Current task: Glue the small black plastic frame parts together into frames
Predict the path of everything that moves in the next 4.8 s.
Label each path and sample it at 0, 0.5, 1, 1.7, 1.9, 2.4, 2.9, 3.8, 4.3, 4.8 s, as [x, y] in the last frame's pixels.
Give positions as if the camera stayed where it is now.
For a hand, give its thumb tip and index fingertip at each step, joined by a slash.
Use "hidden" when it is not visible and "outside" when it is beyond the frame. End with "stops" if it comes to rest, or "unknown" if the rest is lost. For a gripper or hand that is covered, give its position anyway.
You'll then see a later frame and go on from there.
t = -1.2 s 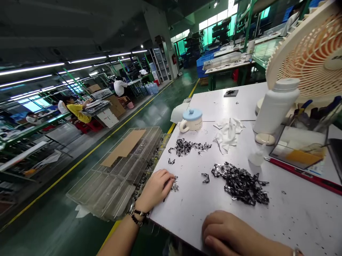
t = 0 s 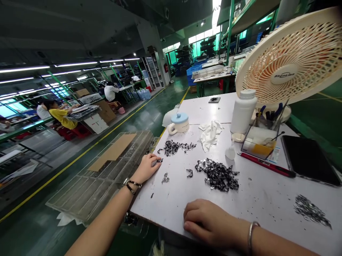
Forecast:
small black plastic frame: [159, 161] [198, 181] [206, 173] [208, 180] [211, 194] [210, 200] stops
small translucent glue bottle: [230, 153] [230, 153] [230, 153] [230, 153] [230, 153] [233, 148] [246, 146] [237, 151] [238, 151] [240, 149]
white wiping cloth: [209, 136] [209, 136] [209, 136] [209, 136] [209, 136] [209, 136] [211, 134] [222, 146] [221, 148] [223, 145]
left hand: [161, 160]/[160, 156] [195, 186]/[201, 183] [207, 179]/[206, 162] [204, 184]/[205, 171] [206, 197]/[211, 190] [210, 155]/[207, 154] [218, 119]/[217, 118] [222, 121]/[227, 122] [227, 124]/[232, 125] [230, 121]/[237, 120]
right hand: [184, 227]/[188, 235] [201, 176]/[204, 188] [212, 171]/[216, 181] [212, 175]/[217, 183] [229, 153]/[238, 147] [231, 148]/[234, 150] [243, 147]/[246, 150] [237, 147]/[231, 149] [239, 147]/[232, 150] [242, 146]/[237, 149]

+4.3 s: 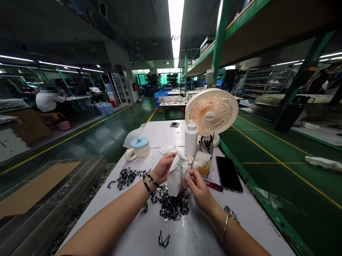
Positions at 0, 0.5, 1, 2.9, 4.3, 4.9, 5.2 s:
small translucent glue bottle: [186, 178] [186, 177] [188, 175] [188, 178] [188, 184] [192, 176] [192, 176]
white wiping cloth: [177, 174] [177, 172] [177, 169] [159, 155] hidden [172, 162] [172, 162]
left hand: [177, 155]/[182, 155] [178, 153]/[184, 152] [177, 149]/[183, 149] [153, 128]/[162, 131] unknown
right hand: [185, 175]/[182, 178] [187, 175]/[185, 176] [188, 174]/[186, 175] [192, 178]/[189, 179] [191, 180]/[189, 184] [194, 173]/[194, 181] [193, 173]/[192, 179]

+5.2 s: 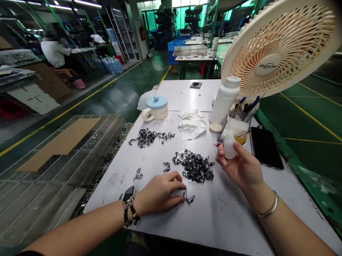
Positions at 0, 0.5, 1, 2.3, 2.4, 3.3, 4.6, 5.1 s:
small black plastic frame: [189, 198] [190, 199] [192, 177] [186, 182] [186, 182] [186, 182] [186, 181] [189, 191]
small translucent glue bottle: [229, 144] [230, 142] [236, 145] [218, 163] [218, 164] [220, 164] [230, 163] [224, 148]
left hand: [184, 200]/[187, 191] [185, 201]/[192, 189] [192, 183]/[193, 172] [184, 186]/[183, 177] [184, 186]/[183, 177] [184, 185]/[183, 177] [183, 184]/[182, 175] [185, 194]/[185, 185]
right hand: [233, 142]/[229, 148] [233, 142]/[227, 148] [240, 137]/[236, 151] [209, 160]/[214, 161] [209, 160]/[214, 161] [212, 160]/[218, 161] [224, 158]/[225, 158] [215, 152]/[226, 148]

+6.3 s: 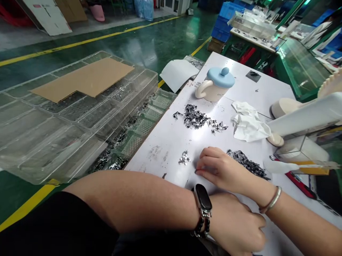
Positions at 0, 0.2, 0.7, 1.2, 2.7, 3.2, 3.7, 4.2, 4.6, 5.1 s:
small black plastic frame: [256, 253] [256, 255] [255, 238] [255, 199] [258, 195] [258, 196] [262, 198] [270, 203] [274, 213] [267, 210]
left hand: [256, 250]/[251, 241] [255, 251]/[249, 242] [253, 240]/[245, 223] [250, 203]/[248, 191] [261, 197]/[251, 189] [261, 199]/[250, 190] [265, 204]/[249, 190] [273, 214]/[257, 197] [278, 225]/[261, 206] [280, 224]/[265, 205]
right hand: [199, 170]/[198, 172] [204, 171]/[200, 173] [266, 193]/[273, 189] [293, 210]/[308, 208] [258, 198]/[260, 196] [258, 198]/[258, 197] [272, 204]/[261, 194] [295, 211]/[286, 198] [271, 216]/[275, 208] [269, 214]/[273, 210]

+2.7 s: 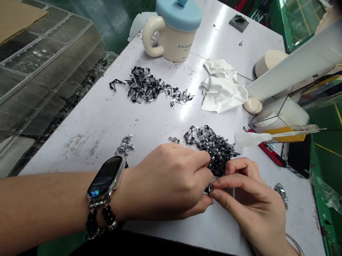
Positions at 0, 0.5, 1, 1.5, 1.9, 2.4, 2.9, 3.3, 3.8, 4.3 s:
small black plastic frame: [210, 188] [210, 190] [214, 192] [221, 199] [225, 212] [217, 208] [235, 215] [231, 219] [226, 218] [228, 219]
left hand: [212, 191]/[205, 179] [212, 194]/[203, 181] [216, 200]/[202, 181] [221, 216]/[209, 191] [225, 231]/[210, 204] [227, 231]/[215, 202] [226, 210]/[229, 207] [235, 229]/[228, 215] [231, 226]/[226, 216] [228, 218]/[225, 215]
right hand: [213, 188]/[214, 187] [213, 189]/[212, 189] [228, 194]/[214, 187] [251, 207]/[242, 191] [223, 211]/[226, 206] [221, 210]/[224, 208] [234, 204]/[238, 206] [236, 205]/[234, 213] [244, 213]/[233, 217] [240, 211]/[233, 216]

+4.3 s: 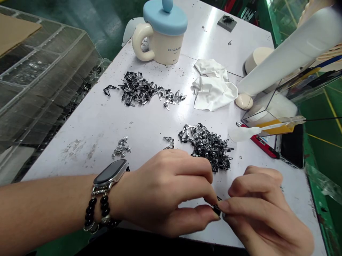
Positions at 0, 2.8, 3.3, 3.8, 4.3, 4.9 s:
small black plastic frame: [217, 208] [207, 191] [208, 189] [214, 191] [217, 216] [225, 221]
left hand: [216, 207]/[215, 204] [202, 187]/[198, 189] [201, 188]/[201, 188] [202, 185]/[208, 193] [199, 207]/[210, 211] [223, 228]/[222, 202]

